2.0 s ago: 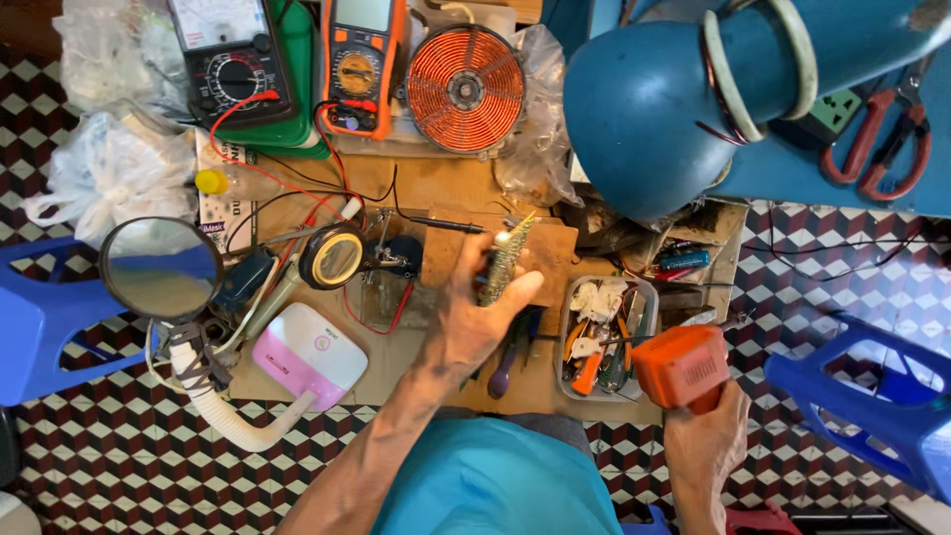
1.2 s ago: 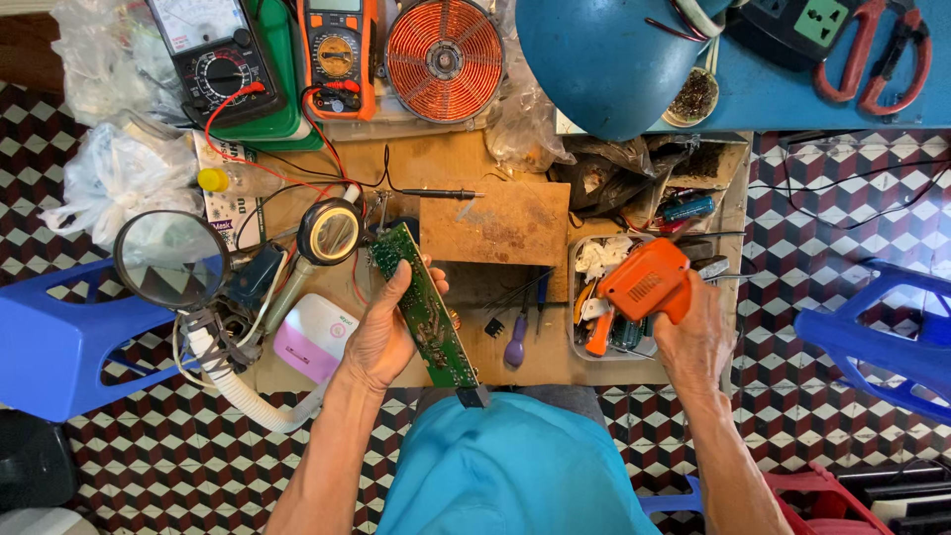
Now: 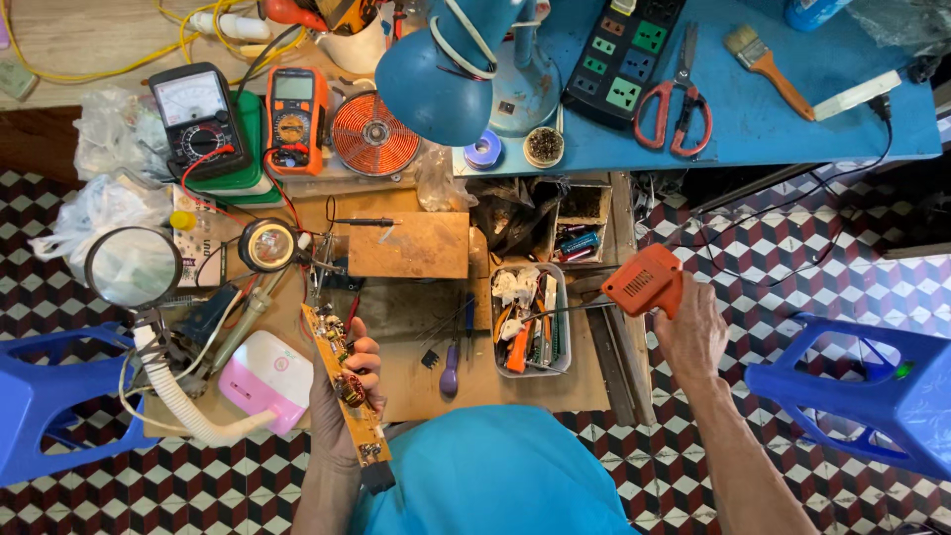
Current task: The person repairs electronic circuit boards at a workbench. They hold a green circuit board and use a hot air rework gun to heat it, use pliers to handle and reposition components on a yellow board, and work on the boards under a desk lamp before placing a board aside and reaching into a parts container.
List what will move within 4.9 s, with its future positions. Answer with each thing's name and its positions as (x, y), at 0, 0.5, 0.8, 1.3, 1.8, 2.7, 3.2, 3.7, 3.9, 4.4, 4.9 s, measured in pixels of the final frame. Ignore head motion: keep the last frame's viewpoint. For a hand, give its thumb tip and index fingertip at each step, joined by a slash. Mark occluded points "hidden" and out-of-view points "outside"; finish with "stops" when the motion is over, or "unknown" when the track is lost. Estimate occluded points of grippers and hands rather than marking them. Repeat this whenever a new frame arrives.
circuit board, green on one side and yellow on the other: (348, 389) (438, 402) (456, 421) (441, 456) (346, 393) (317, 317) (342, 308) (362, 304) (371, 295) (348, 264) (389, 246)
orange soldering gun: (646, 282) (616, 354) (635, 358) stops
orange-handled needle-nose pliers: hidden hidden hidden hidden hidden hidden (537, 288) (526, 300) (533, 297) (496, 246) (451, 179)
left hand: (323, 351)/(357, 322) (406, 354)/(444, 334) (428, 370)/(465, 348) (407, 402)/(443, 377) (323, 331)/(362, 321) (307, 253)/(348, 251) (334, 245)/(377, 247) (360, 241)/(399, 247) (368, 234)/(406, 238) (352, 209)/(395, 210) (390, 203)/(438, 223)
right hand: (660, 310)/(681, 273) (635, 385)/(662, 343) (612, 350)/(611, 338) (537, 326)/(549, 334) (508, 316)/(521, 322) (498, 291)/(508, 297) (513, 296)/(523, 319) (531, 309)/(524, 334) (532, 312)/(519, 325) (516, 224)/(494, 212) (419, 182)/(425, 172)

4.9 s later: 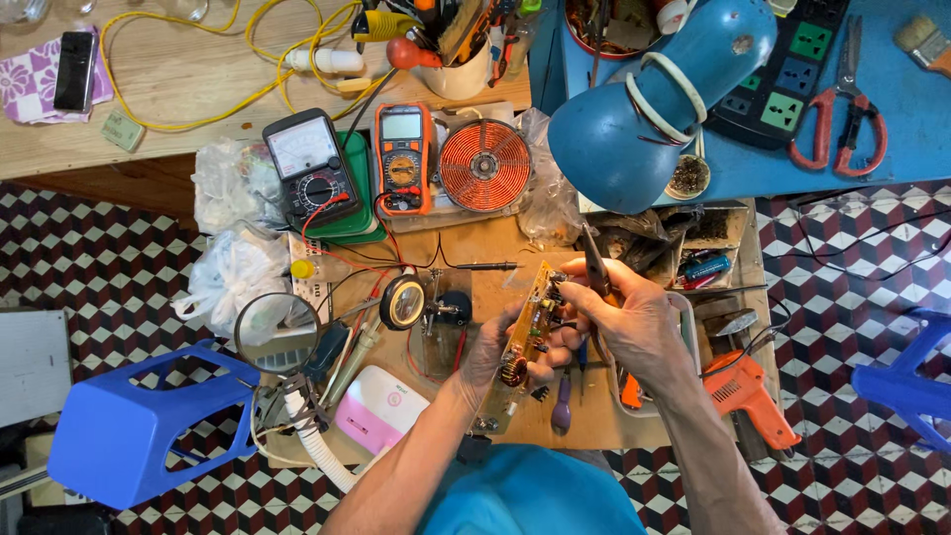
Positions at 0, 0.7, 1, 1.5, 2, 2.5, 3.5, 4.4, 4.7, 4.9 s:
circuit board, green on one side and yellow on the other: (523, 342) (549, 322) (554, 323) (580, 317) (621, 280) (605, 259) (584, 261) (566, 248) (560, 246) (555, 240)
orange-handled needle-nose pliers: (599, 279) (631, 261) (659, 274) (644, 318) (620, 332) (596, 330) (581, 338) (590, 362) stops
left hand: (520, 295)/(573, 313) (556, 268)/(595, 286) (566, 270)/(588, 278) (583, 273)/(584, 247) (603, 268)/(593, 241) (588, 270)/(563, 239) (581, 285)/(541, 250) (591, 288)/(527, 239) stops
right hand: (567, 287)/(564, 268) (605, 267)/(604, 265) (657, 286)/(635, 275) (650, 325)/(627, 327) (628, 335)/(591, 332) (606, 332)/(572, 333) (592, 337)/(557, 341) (604, 359)/(565, 363) stops

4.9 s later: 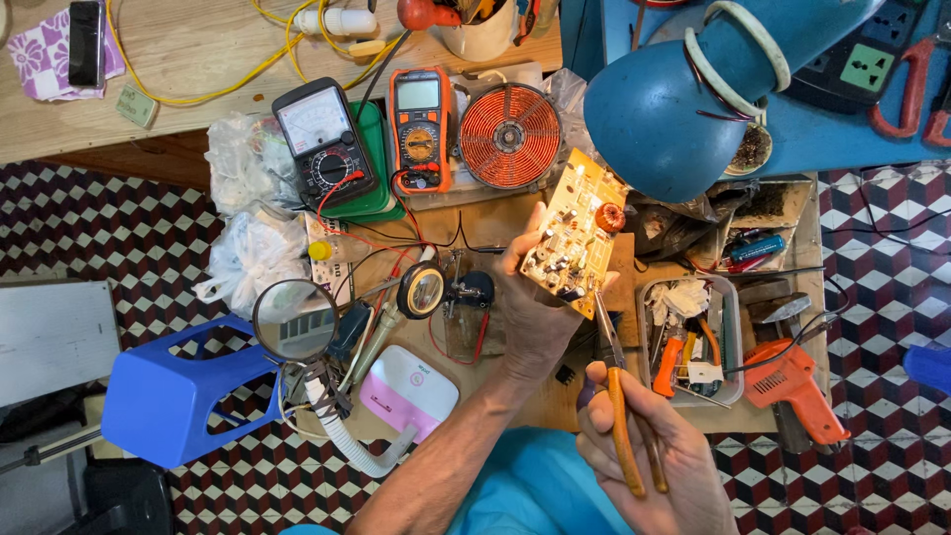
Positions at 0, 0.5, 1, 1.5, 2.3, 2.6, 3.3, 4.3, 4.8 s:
circuit board, green on one side and yellow on the other: (580, 232) (574, 229) (576, 230) (576, 232) (595, 244) (606, 245) (626, 258) (614, 260) (609, 259)
orange-handled needle-nose pliers: (620, 377) (605, 377) (606, 374) (604, 371) (643, 378) (645, 380) (612, 376) stops
left hand: (618, 283)/(541, 238) (616, 280)/(535, 240) (617, 285)/(540, 246) (618, 286)/(545, 255) (635, 284)/(561, 219) (637, 289)/(568, 223) (613, 288)/(577, 236) (609, 301)/(565, 240) (609, 303)/(560, 239)
right hand: (636, 378)/(594, 374) (626, 383)/(575, 365) (626, 376)/(575, 364) (618, 370)/(573, 367) (661, 376)/(609, 378) (667, 381)/(613, 381) (633, 377)/(581, 372) (635, 382)/(582, 382) (630, 383)/(580, 380)

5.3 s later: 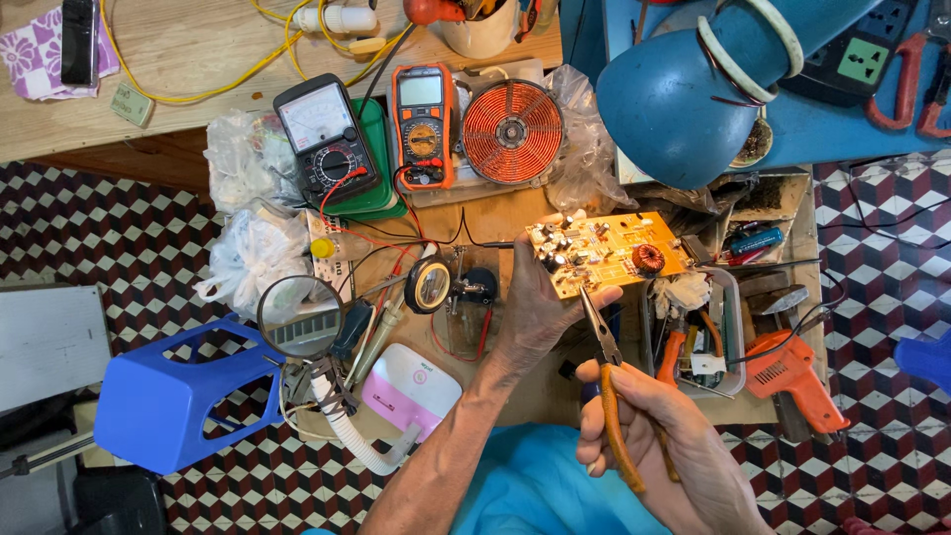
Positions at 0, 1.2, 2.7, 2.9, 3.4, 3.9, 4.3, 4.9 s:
circuit board, green on one side and yellow on the other: (609, 251) (625, 255) (639, 249) (643, 253) (624, 295) (591, 280) (598, 268) (613, 292)
orange-handled needle-nose pliers: (614, 373) (631, 377) (644, 370) (657, 380) (701, 308) (680, 269) (702, 262) (702, 240)
left hand: (614, 297)/(565, 233) (631, 302)/(578, 235) (636, 290)/(591, 229) (635, 285)/(594, 225) (616, 267)/(620, 235) (614, 235)/(612, 220) (596, 219)/(631, 229) (623, 237)/(656, 258)
right hand: (634, 372)/(584, 373) (654, 378)/(610, 385) (671, 369)/(613, 368) (683, 375)/(617, 371) (697, 320)/(681, 327) (687, 285)/(682, 319) (693, 277)/(678, 287) (661, 241)/(659, 232)

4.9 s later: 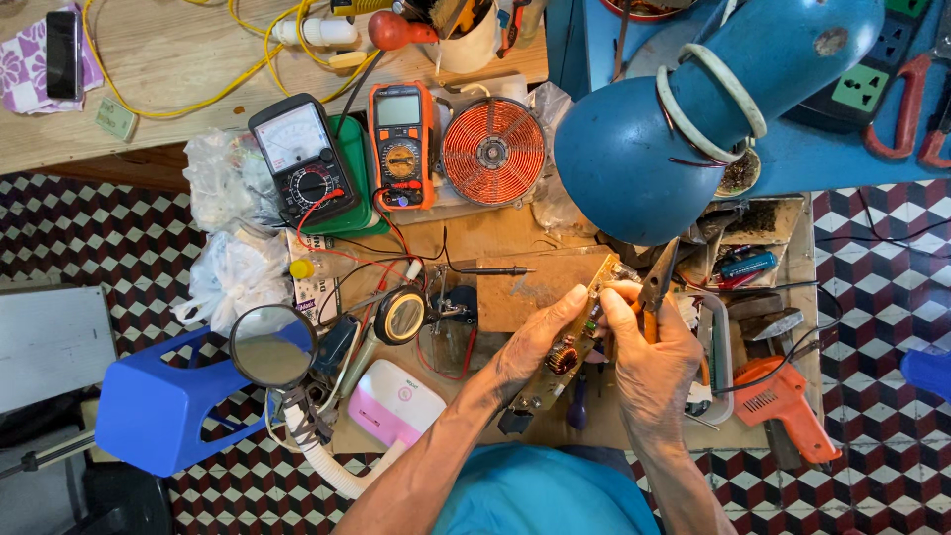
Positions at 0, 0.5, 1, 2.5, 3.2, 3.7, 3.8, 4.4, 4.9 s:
circuit board, green on one side and yellow on the other: (565, 345) (570, 346) (568, 351) (565, 364) (557, 379) (551, 385) stops
orange-handled needle-nose pliers: (654, 297) (651, 300) (651, 300) (649, 347) (642, 379) (645, 384) (645, 384) stops
left hand: (574, 290)/(612, 307) (581, 291)/(619, 306) (581, 295)/(617, 308) (577, 316)/(600, 329) (575, 338)/(596, 378) (575, 339)/(571, 406) stops
right hand: (610, 297)/(611, 286) (610, 300)/(612, 284) (610, 304)/(611, 286) (630, 357)/(626, 354) (634, 393)/(615, 383) (643, 400)/(622, 386) stops

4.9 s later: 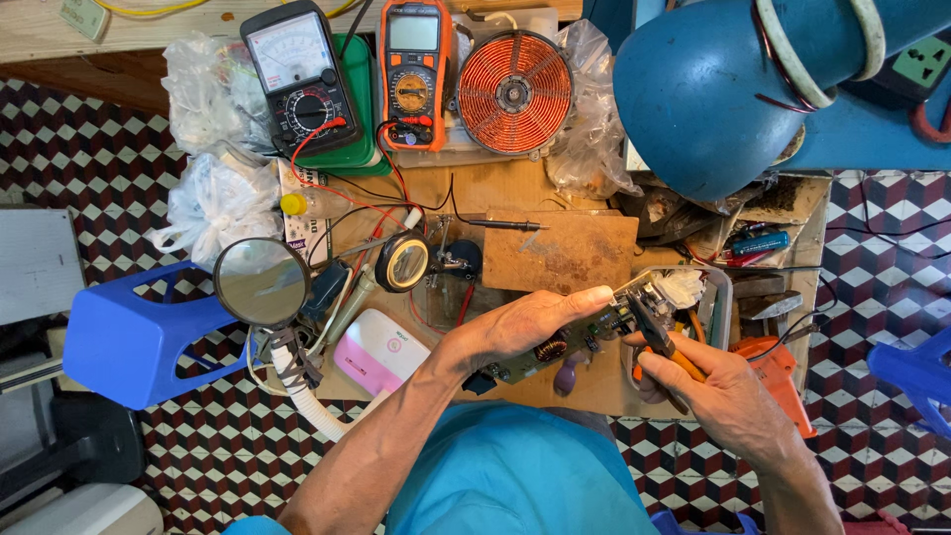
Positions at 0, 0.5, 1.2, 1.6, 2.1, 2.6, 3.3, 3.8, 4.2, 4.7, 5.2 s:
circuit board, green on one side and yellow on the other: (562, 334) (565, 335) (574, 342) (575, 342) (573, 350) (575, 351) (579, 335) (549, 329) (547, 351) (536, 369) (555, 327)
orange soldering gun: (774, 377) (774, 377) (774, 377) (774, 377) (774, 377) (774, 377) (774, 377) (774, 377) (774, 377) (777, 385) outside
orange-handled needle-nose pliers: (661, 345) (663, 348) (664, 341) (665, 343) (666, 350) (667, 350) (728, 293) (604, 334) stops
left hand: (599, 288)/(582, 362) (599, 287)/(581, 361) (611, 283)/(599, 358) (613, 286)/(599, 363) (617, 295)/(606, 366) (616, 296)/(600, 371) (596, 300)/(607, 333) (555, 275)/(593, 291) (545, 297)/(586, 308) (537, 309)/(584, 308) (571, 285)/(591, 276)
right hand: (655, 360)/(633, 344) (653, 368)/(636, 341) (649, 352)/(636, 348) (651, 354)/(639, 361) (644, 358)/(643, 385) (649, 364)/(641, 385) (678, 296)/(672, 286) (637, 364)/(625, 369) (664, 375)/(671, 364) (795, 419)/(844, 375) (902, 492)/outside

